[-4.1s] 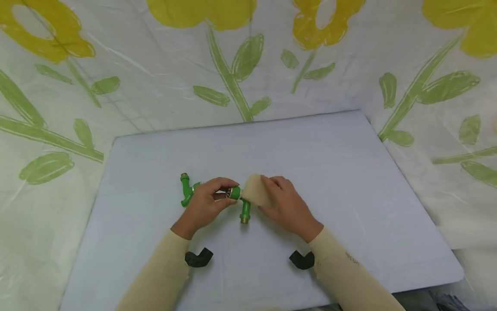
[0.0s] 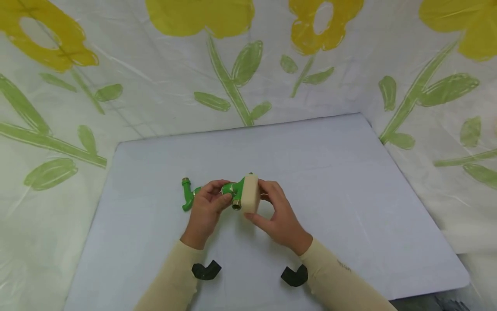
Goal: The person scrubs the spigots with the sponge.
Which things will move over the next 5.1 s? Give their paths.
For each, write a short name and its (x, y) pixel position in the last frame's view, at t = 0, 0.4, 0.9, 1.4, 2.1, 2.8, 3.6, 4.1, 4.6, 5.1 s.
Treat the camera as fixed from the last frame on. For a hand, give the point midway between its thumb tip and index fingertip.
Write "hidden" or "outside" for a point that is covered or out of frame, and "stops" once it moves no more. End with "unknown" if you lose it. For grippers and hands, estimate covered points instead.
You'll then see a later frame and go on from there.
green spigot: (238, 190) (237, 186) (240, 193) (240, 192) (238, 186) (236, 186) (256, 180) (234, 190) (231, 199) (230, 200)
beige sponge: (250, 194) (248, 195) (257, 184) (255, 183) (254, 187) (251, 189) (240, 200) (248, 193) (247, 193) (257, 189)
left hand: (227, 190) (230, 192) (234, 195) (237, 197) (234, 196) (234, 198) (237, 195) (234, 196) (235, 194) (228, 193)
right hand: (248, 197) (246, 198) (253, 189) (255, 187) (257, 188) (253, 190) (246, 197) (250, 195) (249, 195) (257, 192)

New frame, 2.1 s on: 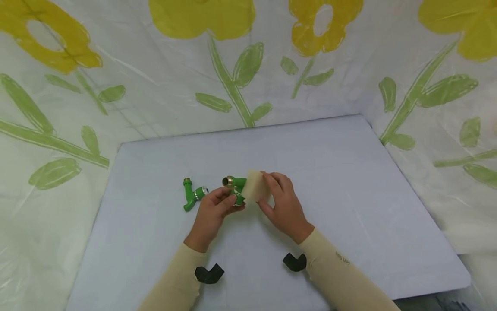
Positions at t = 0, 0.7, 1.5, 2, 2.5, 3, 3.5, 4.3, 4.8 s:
green spigot: (239, 186) (237, 186) (257, 180) (235, 190) (232, 199) (231, 199) (233, 189) stops
beige sponge: (255, 187) (252, 189) (240, 199) (249, 193) (248, 192) (257, 188) (263, 187) (254, 192) (253, 190)
right hand: (258, 187) (253, 190) (247, 197) (251, 195) (250, 194) (257, 192) (262, 190) (257, 194) (255, 193)

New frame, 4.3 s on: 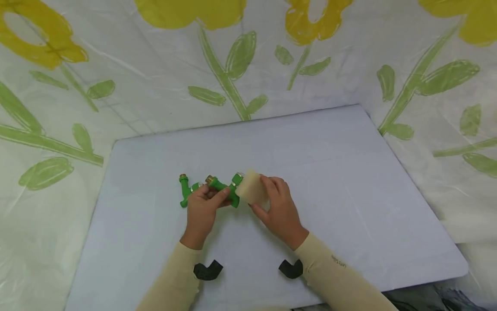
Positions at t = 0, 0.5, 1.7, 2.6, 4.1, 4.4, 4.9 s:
green spigot: (228, 189) (227, 188) (227, 189) (227, 190) (239, 207) (238, 207) (234, 198)
beige sponge: (250, 187) (249, 186) (247, 190) (252, 190) (265, 203) (264, 207) (256, 192)
left hand: (224, 191) (224, 191) (226, 191) (221, 191) (234, 202) stops
right hand: (253, 190) (251, 188) (250, 191) (248, 195) (262, 204) (259, 202) (256, 194)

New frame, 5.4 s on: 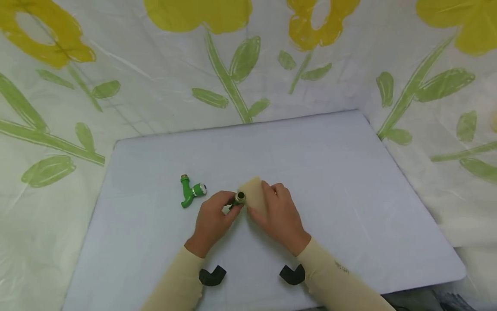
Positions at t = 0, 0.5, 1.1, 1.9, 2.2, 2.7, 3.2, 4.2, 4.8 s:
green spigot: (239, 200) (235, 194) (228, 192) (227, 192) (231, 194) (230, 193) (231, 195) (232, 200) (232, 196)
beige sponge: (253, 194) (251, 190) (250, 191) (253, 192) (256, 185) (255, 185) (255, 185) (266, 189) (280, 176)
left hand: (237, 202) (235, 197) (224, 190) (222, 190) (224, 192) (224, 192) (225, 194) (225, 192) (226, 189)
right hand: (254, 195) (252, 193) (251, 193) (252, 192) (254, 186) (254, 186) (254, 187) (266, 189) (282, 178)

